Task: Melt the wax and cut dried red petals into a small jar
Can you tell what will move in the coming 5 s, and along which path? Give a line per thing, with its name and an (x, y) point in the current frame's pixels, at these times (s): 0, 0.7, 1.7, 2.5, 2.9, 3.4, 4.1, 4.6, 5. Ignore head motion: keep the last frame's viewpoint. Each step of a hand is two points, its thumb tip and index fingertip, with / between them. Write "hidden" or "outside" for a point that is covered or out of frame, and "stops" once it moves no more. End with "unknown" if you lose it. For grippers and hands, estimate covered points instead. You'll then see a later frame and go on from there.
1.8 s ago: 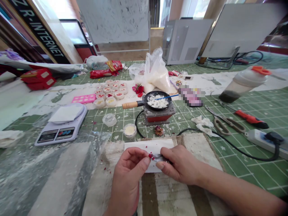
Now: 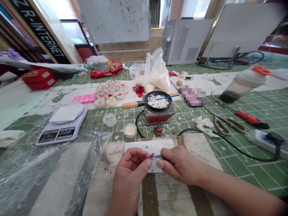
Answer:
small metal scissors: (161, 158) (161, 158) (161, 158) (161, 158) (161, 158) (161, 157) (161, 154) (166, 154) (165, 156)
left hand: (151, 159)/(145, 156) (151, 160)/(145, 155) (151, 160)/(145, 155) (150, 160)/(144, 156) (150, 159)/(144, 155) (150, 159)/(144, 154) (149, 161)/(157, 157) (133, 176)/(137, 173) (91, 126)/(90, 125)
right hand: (158, 163)/(166, 164) (158, 164)/(165, 164) (158, 165)/(166, 165) (158, 164)/(165, 164) (159, 163)/(166, 164) (159, 164)/(166, 163) (159, 160)/(168, 154) (163, 159)/(170, 154) (161, 163)/(168, 157)

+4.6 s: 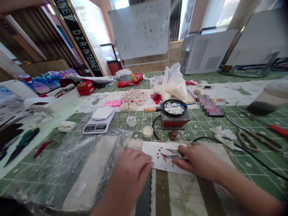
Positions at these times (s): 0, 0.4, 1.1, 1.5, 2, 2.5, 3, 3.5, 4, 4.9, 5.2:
small metal scissors: (179, 155) (178, 157) (178, 154) (178, 153) (176, 154) (175, 155) stops
dried red petal: hidden hidden (138, 132) (165, 154) stops
left hand: (151, 161)/(154, 161) (119, 123)/(118, 123) (139, 128)/(138, 126) (164, 150)/(163, 148) (164, 151)/(162, 153) (166, 155)/(163, 155) stops
right hand: (176, 158)/(183, 156) (174, 161)/(181, 158) (174, 159)/(181, 157) (173, 157)/(180, 159) (171, 159)/(179, 162) stops

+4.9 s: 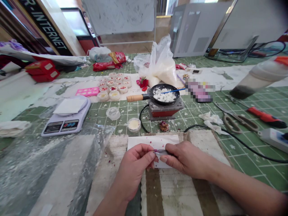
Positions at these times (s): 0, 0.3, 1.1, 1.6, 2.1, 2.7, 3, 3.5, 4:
left hand: (155, 152)/(154, 153) (155, 152)/(155, 152) (157, 154)/(158, 154) (157, 154)/(158, 154) (158, 156)/(161, 155) (153, 151)/(155, 150) (149, 149)/(153, 146) (151, 146)/(150, 149) (156, 149)/(157, 147)
right hand: (163, 156)/(171, 159) (163, 156)/(171, 158) (160, 159)/(168, 157) (159, 158)/(167, 157) (157, 161)/(165, 157) (159, 158)/(168, 153) (163, 153)/(172, 148) (164, 157)/(173, 150) (165, 158)/(172, 151)

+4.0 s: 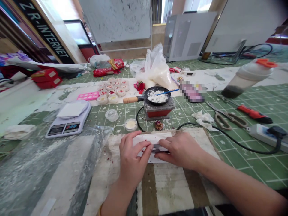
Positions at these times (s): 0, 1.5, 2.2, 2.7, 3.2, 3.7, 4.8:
small metal scissors: (161, 148) (158, 147) (160, 139) (156, 140) (168, 138) (195, 139) hidden
white paper sheet: (152, 150) (152, 150) (152, 150) (152, 150) (152, 150) (150, 150) (145, 154)
left hand: (149, 145)/(150, 143) (142, 145)/(144, 146) (139, 144)/(142, 145) (127, 141)/(132, 144) (127, 151)/(122, 140) (127, 143)/(122, 135) (124, 159)/(126, 159)
right hand: (158, 153)/(165, 147) (158, 151)/(160, 144) (161, 139)/(162, 139) (158, 142)/(157, 142) (169, 139)/(172, 143) (188, 131)/(190, 134) (170, 146)/(168, 139)

